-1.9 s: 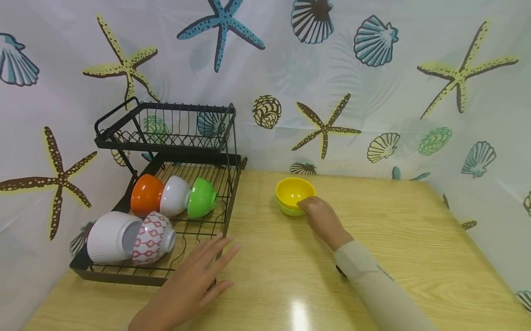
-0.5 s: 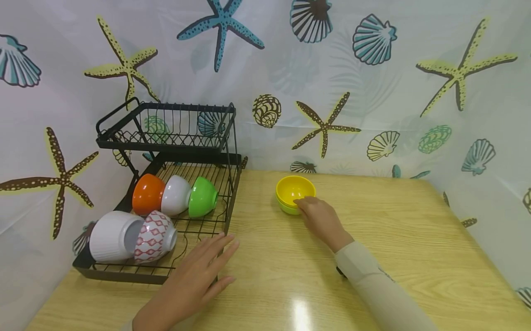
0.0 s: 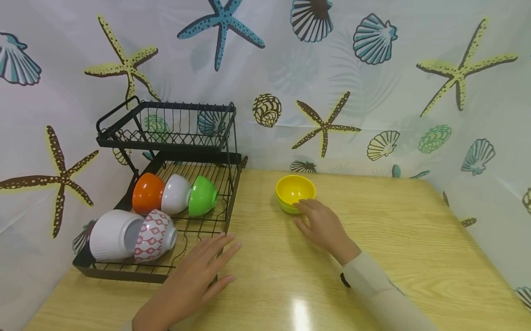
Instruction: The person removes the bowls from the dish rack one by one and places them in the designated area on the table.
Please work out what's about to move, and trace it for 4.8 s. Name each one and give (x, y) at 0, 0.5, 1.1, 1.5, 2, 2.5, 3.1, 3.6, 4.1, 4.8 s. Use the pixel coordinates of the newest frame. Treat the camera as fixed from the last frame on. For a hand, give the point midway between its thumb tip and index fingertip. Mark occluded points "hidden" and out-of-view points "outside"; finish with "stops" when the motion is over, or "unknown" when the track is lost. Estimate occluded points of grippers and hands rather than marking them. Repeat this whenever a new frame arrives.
left hand: (241, 255) (227, 245) (187, 227) (170, 220) (160, 223) (154, 226) (153, 228) stops
right hand: (294, 210) (294, 222) (297, 237) (299, 243) (305, 246) (311, 250) (309, 251) stops

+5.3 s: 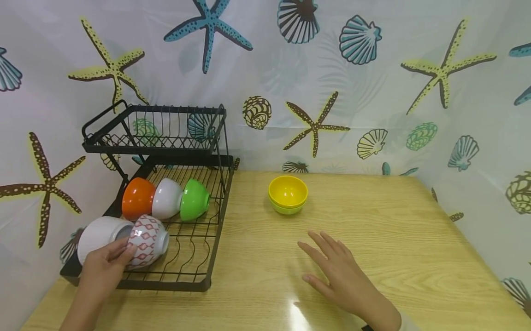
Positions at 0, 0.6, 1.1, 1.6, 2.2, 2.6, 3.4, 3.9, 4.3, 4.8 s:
red and blue patterned bowl: (147, 242) (148, 241) (151, 240) (154, 240) (158, 239) (160, 239) (173, 239) (189, 241) (205, 245) (221, 248)
left hand: (142, 237) (145, 237) (147, 237) (149, 237) (152, 236) (153, 237) (165, 240) (180, 246) (195, 250) (212, 257)

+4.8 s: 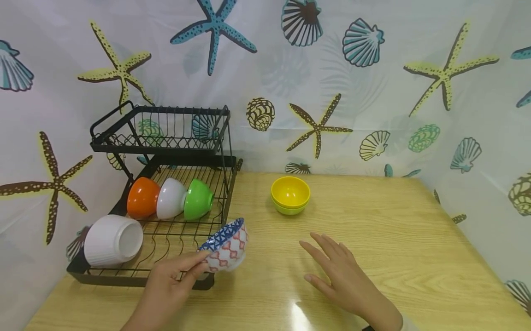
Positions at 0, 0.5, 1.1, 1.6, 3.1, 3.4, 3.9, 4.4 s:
red and blue patterned bowl: (224, 246) (244, 255) (258, 260) (267, 266) (281, 278) stops
left hand: (215, 255) (233, 266) (248, 276) (256, 284) (280, 309) (280, 307) (278, 303) (276, 300)
right hand: (303, 254) (302, 254) (298, 261) (293, 267) (292, 299) stops

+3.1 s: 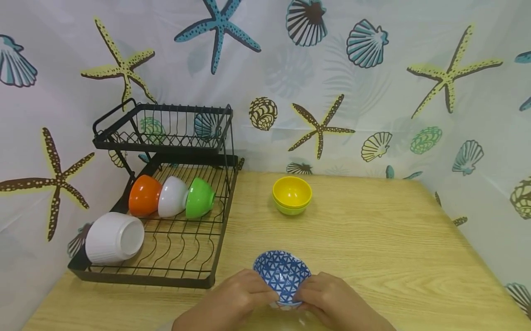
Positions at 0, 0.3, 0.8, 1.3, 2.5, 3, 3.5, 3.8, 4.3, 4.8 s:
red and blue patterned bowl: (282, 278) (283, 276) (283, 274) (283, 274) (308, 237) (325, 223) (336, 210) (340, 203) (339, 198) (339, 196)
left hand: (282, 309) (281, 306) (280, 302) (278, 299) (243, 245) (228, 241) (218, 242) (215, 242) stops
right hand: (294, 299) (294, 298) (295, 295) (296, 295) (315, 259) (326, 242) (339, 229) (341, 220) (338, 214) (337, 213)

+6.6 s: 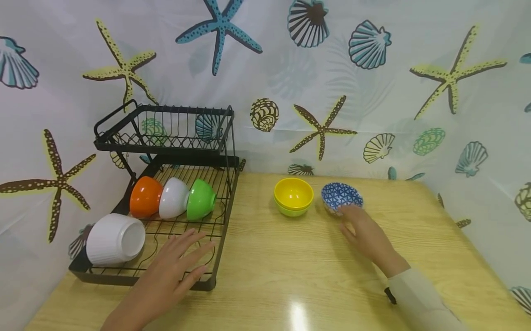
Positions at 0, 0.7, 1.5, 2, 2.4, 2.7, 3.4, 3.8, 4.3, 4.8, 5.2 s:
left hand: (217, 251) (217, 252) (215, 249) (179, 217) (152, 214) (137, 213) (122, 220) (111, 224) (109, 229) (108, 234) (110, 235)
right hand: (337, 216) (329, 237) (321, 250) (319, 254) (318, 257) unknown

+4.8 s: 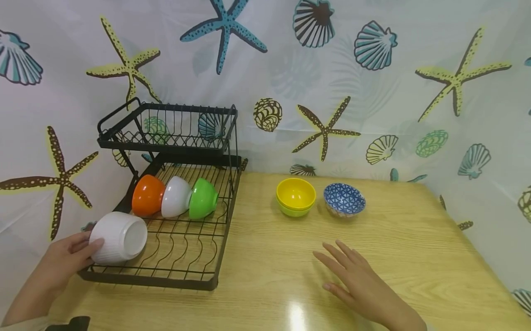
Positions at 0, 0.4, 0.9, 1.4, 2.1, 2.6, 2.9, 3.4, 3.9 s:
large white ribbed bowl: (118, 237) (120, 238) (121, 237) (122, 238) (123, 238) (124, 235) (125, 233) (135, 229) (145, 227)
left hand: (110, 232) (112, 233) (116, 233) (117, 233) (119, 231) (120, 230) (124, 228) (129, 225) (139, 225)

